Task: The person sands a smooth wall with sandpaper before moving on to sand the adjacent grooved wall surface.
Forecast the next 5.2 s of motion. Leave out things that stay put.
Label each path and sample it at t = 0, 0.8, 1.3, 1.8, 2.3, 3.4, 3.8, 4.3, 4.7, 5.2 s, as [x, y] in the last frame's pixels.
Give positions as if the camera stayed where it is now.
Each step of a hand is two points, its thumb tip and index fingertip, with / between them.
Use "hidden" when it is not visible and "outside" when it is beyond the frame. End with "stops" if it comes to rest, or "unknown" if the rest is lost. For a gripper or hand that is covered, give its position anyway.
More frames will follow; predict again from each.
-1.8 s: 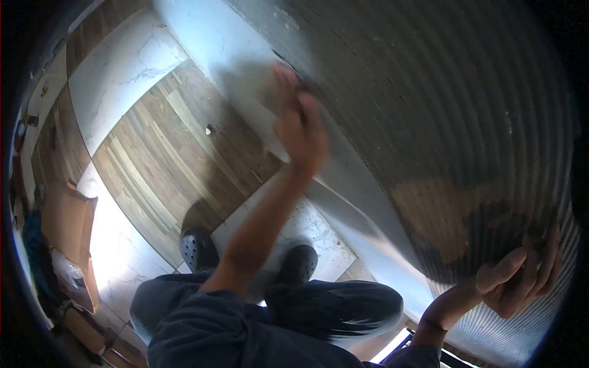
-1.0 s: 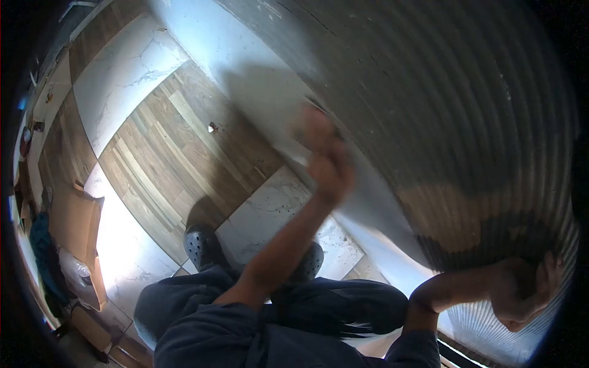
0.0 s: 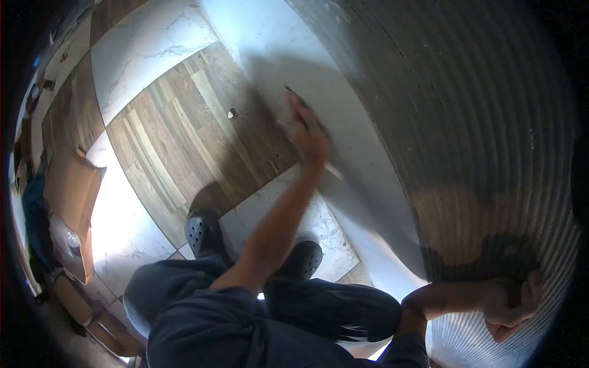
folded brown sandpaper: [290, 109] [292, 77] [260, 36] [259, 19] [292, 62] [353, 135] [396, 262] [373, 304] [389, 278] [413, 304]
left hand: [302, 106]/[293, 95] [307, 85]/[294, 71] [264, 32]/[265, 31] [265, 14]/[261, 7] [312, 74]/[298, 58] [378, 162]/[368, 129] [385, 289]/[407, 280] [356, 312]/[366, 305] [426, 278]/[422, 253] [454, 296]/[464, 267]
right hand: [532, 303]/[529, 282] [524, 311]/[524, 285] [533, 312]/[528, 275] [531, 299]/[526, 279] [520, 322]/[520, 295] [517, 295]/[509, 276] [493, 298]/[489, 287] [344, 325]/[388, 283] [376, 284]/[395, 278] [412, 288]/[421, 291]

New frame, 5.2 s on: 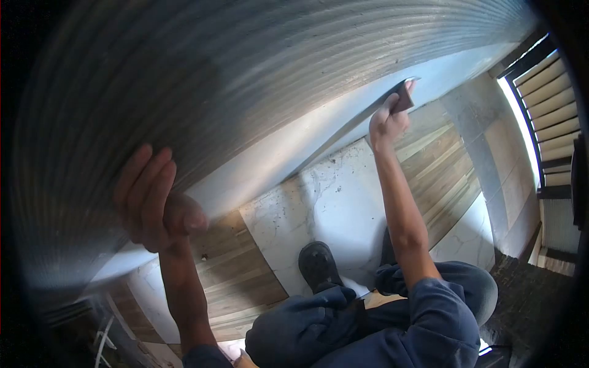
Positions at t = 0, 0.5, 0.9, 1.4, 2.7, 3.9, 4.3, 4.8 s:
folded brown sandpaper: [403, 96] [409, 89] [408, 83] [445, 70] [462, 62] [438, 90] [401, 109] [412, 105]
left hand: [169, 214]/[163, 163] [195, 216]/[169, 162] [388, 120]/[401, 96] [462, 29]/[484, 22] [466, 41]/[482, 30] [450, 28]/[467, 23] [451, 30]/[466, 23] [453, 33]/[464, 21]
right hand: [372, 98]/[379, 82] [396, 85]/[413, 75] [390, 88]/[398, 74] [438, 63]/[432, 56] [459, 58]/[461, 55] [440, 88]/[431, 88] [404, 107]/[406, 105] [412, 101]/[418, 103]

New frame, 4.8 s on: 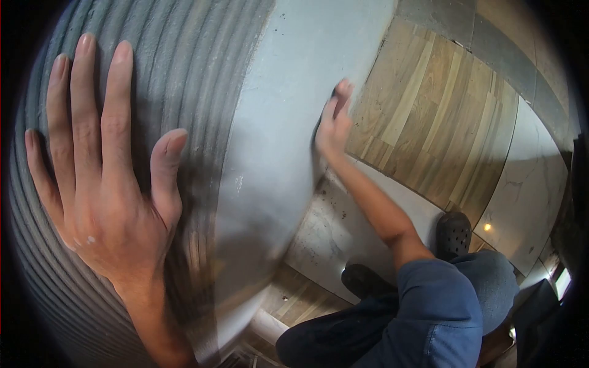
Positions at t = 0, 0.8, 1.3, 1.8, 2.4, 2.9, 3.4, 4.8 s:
folded brown sandpaper: [340, 99] [336, 79] [324, 88] outside outside outside [116, 360] [116, 361]
right hand: [332, 99]/[349, 83] [341, 102]/[339, 94] [303, 91]/[312, 53] outside outside outside [114, 366]/outside [113, 365]/outside

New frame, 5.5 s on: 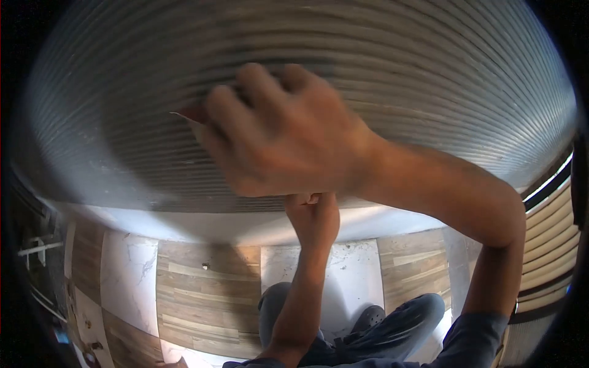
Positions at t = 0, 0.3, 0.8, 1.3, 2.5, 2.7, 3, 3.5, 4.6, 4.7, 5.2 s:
folded brown sandpaper: [191, 116] [186, 118] [197, 120] [397, 200] [399, 145] [387, 146] [404, 181] [432, 183] [416, 131] [375, 128] [319, 125]
left hand: [327, 174]/[331, 187] [312, 166]/[324, 170] [265, 175]/[284, 173] [389, 208]/[391, 193] [335, 174]/[331, 137] [357, 171]/[336, 139] [381, 187]/[395, 159] [411, 188]/[423, 184] [374, 171]/[370, 169] [372, 173]/[368, 171] [368, 182]/[360, 187]
right hand: [245, 122]/[252, 113] [229, 124]/[219, 100] [232, 118]/[240, 108] [407, 200]/[414, 192] [421, 156]/[433, 152] [413, 157]/[425, 153] [420, 193]/[431, 174] [443, 189]/[452, 188] [433, 140]/[440, 137] [400, 137]/[408, 134] [346, 140]/[352, 131]

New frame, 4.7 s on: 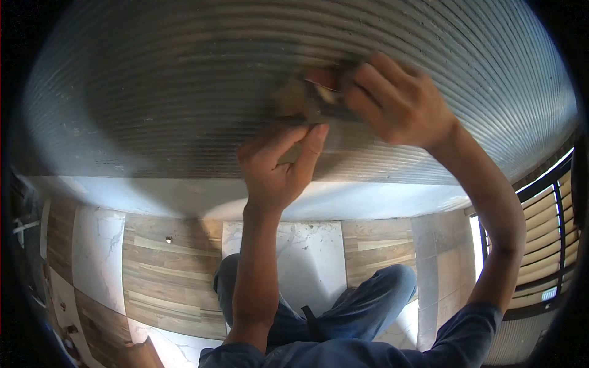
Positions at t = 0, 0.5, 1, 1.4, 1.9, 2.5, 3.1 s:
folded brown sandpaper: [323, 84] [262, 77] [213, 77] [176, 79] [197, 77] [337, 85] [430, 111]
left hand: [319, 131]/[316, 129] [310, 135]/[303, 142] [259, 143]/[267, 148] [173, 155]/[210, 164] [141, 151]/[192, 158] [204, 128]/[246, 140] [284, 114]/[302, 132]
right hand: [350, 95]/[358, 90] [290, 92]/[294, 83] [244, 90]/[240, 82] [209, 84]/[204, 74] [235, 77]/[221, 70] [358, 92]/[366, 93] [436, 116]/[441, 111]

